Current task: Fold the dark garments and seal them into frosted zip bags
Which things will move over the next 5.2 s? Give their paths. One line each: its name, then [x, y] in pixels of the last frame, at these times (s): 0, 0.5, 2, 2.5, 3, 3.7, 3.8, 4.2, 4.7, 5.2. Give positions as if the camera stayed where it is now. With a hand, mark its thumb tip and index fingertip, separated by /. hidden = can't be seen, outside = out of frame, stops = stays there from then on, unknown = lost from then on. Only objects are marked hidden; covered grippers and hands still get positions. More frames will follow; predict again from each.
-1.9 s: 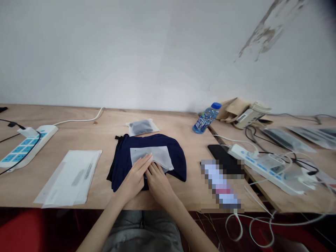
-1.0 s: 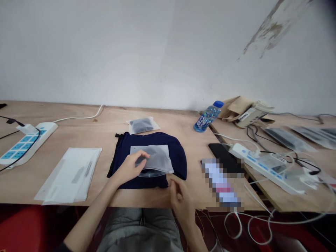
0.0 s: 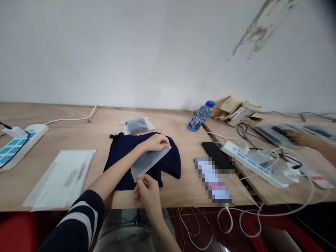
frosted zip bag with dark garment: [149, 162] [169, 122] stops
navy fabric garment: [129, 153] [129, 153] [129, 153] [144, 159] [144, 159] [147, 176] [147, 177] [152, 179] [134, 175] [127, 176]
left hand: [168, 145]/[169, 147] [123, 138]/[123, 138] [139, 170]/[137, 159] [135, 138]/[139, 136] [127, 139]/[125, 139] [107, 193]/[111, 186] [110, 187]/[115, 178] [148, 173]/[152, 168] [151, 157]/[154, 160] [155, 161]/[150, 164]
right hand: [139, 174]/[140, 183] [180, 151]/[176, 151] [168, 129]/[169, 128] [173, 136]/[171, 134] [180, 136]/[179, 137] [188, 184]/[184, 179] [186, 176]/[182, 169] [178, 163]/[178, 163] [160, 159]/[160, 158] [158, 176]/[162, 177]

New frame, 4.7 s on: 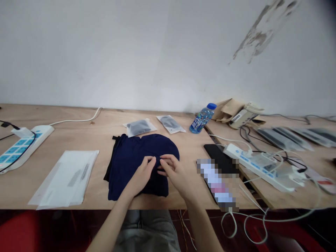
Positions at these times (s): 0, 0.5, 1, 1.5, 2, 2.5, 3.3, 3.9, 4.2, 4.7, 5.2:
navy fabric garment: [138, 175] [130, 176] [131, 175] [133, 178] [125, 176] [126, 179] [126, 180] [143, 181] [146, 181] [150, 180] [150, 180]
frosted zip bag: [69, 178] [69, 178] [69, 178] [69, 178] [69, 178] [69, 178] [70, 175] [114, 150] [145, 153] stops
left hand: [153, 158]/[156, 161] [157, 162]/[152, 165] [163, 162]/[162, 164] [138, 156]/[132, 161] [111, 162]/[111, 166] [121, 161]/[112, 159] [76, 180]/[76, 179] [109, 161]/[117, 157] [132, 163]/[141, 154] [134, 175]/[146, 161] [133, 177]/[144, 166]
right hand: [162, 160]/[162, 159] [161, 177]/[164, 179] [161, 176]/[163, 174] [140, 185]/[142, 172] [109, 213]/[107, 189] [136, 174]/[139, 166] [129, 166]/[132, 163] [148, 169]/[148, 161] [152, 170]/[148, 163] [152, 164]/[151, 158] [153, 163]/[156, 154]

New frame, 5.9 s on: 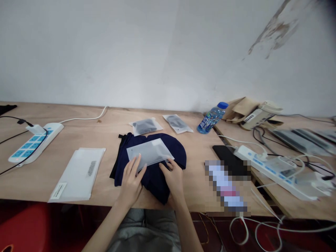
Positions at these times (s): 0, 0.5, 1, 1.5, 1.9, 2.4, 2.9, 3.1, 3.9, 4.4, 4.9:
navy fabric garment: [155, 180] [156, 179] [156, 179] [158, 180] [153, 176] [153, 171] [152, 165] [152, 163] [153, 156] hidden hidden
left hand: [136, 175]/[148, 166] [138, 175]/[150, 167] [140, 173]/[153, 167] [140, 172]/[151, 166] [139, 169]/[142, 163] [139, 170]/[146, 162] [140, 166]/[145, 157] [143, 164]/[148, 154] [144, 168]/[152, 158] [151, 174]/[154, 158] [146, 170]/[154, 161]
right hand: [160, 162]/[163, 156] [162, 160]/[164, 157] [165, 160]/[165, 156] [172, 172]/[168, 163] [156, 192]/[153, 172] [161, 172]/[159, 164] [156, 180]/[147, 164] [155, 183]/[146, 164] [154, 171]/[146, 159] [166, 176]/[164, 163] [168, 165]/[164, 164]

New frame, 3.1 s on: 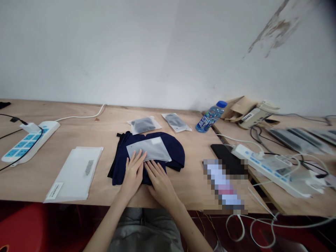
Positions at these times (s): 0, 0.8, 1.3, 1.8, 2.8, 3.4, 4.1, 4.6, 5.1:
navy fabric garment: [151, 162] [152, 155] hidden hidden hidden hidden hidden hidden hidden
frosted zip bag: [149, 151] [151, 155] [149, 156] [148, 156] [147, 157] [149, 156] [148, 157] [147, 160] [147, 160]
left hand: [142, 164]/[147, 153] [143, 167]/[151, 158] [150, 173]/[153, 157] [145, 170]/[153, 160] [150, 171]/[153, 163] [147, 165]/[155, 159] [155, 160]/[160, 157] [168, 156]/[168, 157] [171, 155]/[171, 157]
right hand: [153, 182]/[145, 164] [153, 170]/[145, 158] [165, 175]/[163, 162] [167, 164]/[163, 163] [166, 164]/[161, 159] [169, 164]/[173, 160] [172, 161]/[172, 158] [173, 158]/[175, 158] [171, 158]/[171, 161]

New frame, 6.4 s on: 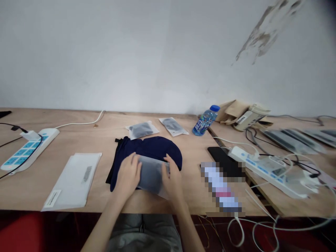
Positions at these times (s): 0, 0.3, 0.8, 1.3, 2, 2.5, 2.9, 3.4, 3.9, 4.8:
frosted zip bag: [150, 175] [148, 172] [149, 176] [150, 175] [157, 121] stops
navy fabric garment: [155, 148] [155, 148] [155, 148] [155, 148] [155, 148] [143, 162] [143, 162] [144, 165] [148, 173] [131, 174]
left hand: [139, 163]/[140, 156] [144, 176]/[147, 162] [126, 173]/[125, 163] [119, 180]/[120, 169] [119, 180]/[120, 170] [127, 138]/[130, 137] [123, 138]/[128, 136] [107, 162]/[109, 161] [118, 180]/[124, 176] [158, 153]/[162, 162]
right hand: [163, 163]/[162, 158] [148, 178]/[146, 164] [169, 175]/[172, 171] [171, 172]/[169, 175] [169, 129]/[171, 130] [168, 139]/[164, 138] [170, 139]/[168, 139] [183, 167]/[184, 166] [187, 175]/[183, 167] [163, 161]/[160, 159]

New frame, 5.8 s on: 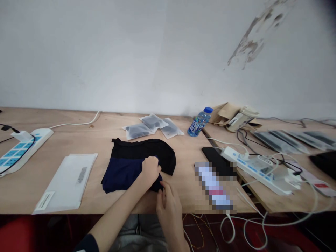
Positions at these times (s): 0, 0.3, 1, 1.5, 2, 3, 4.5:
navy fabric garment: [129, 174] [134, 174] [125, 168] [124, 169] [124, 169] [146, 186] [152, 180]
frosted zip bag with white label: [67, 182] [67, 182] [67, 182] [67, 182] [67, 179] [127, 145] [138, 154]
left hand: [160, 165]/[158, 164] [151, 157]/[149, 162] [117, 157]/[116, 152] [99, 169]/[96, 165] [83, 184]/[82, 183] [113, 157]/[119, 154] [135, 173]/[148, 162]
right hand: [161, 190]/[159, 180] [152, 181]/[157, 169] [115, 190]/[113, 176] [135, 159]/[138, 156] [128, 160]/[131, 159] [146, 169]/[144, 167] [154, 165]/[149, 157]

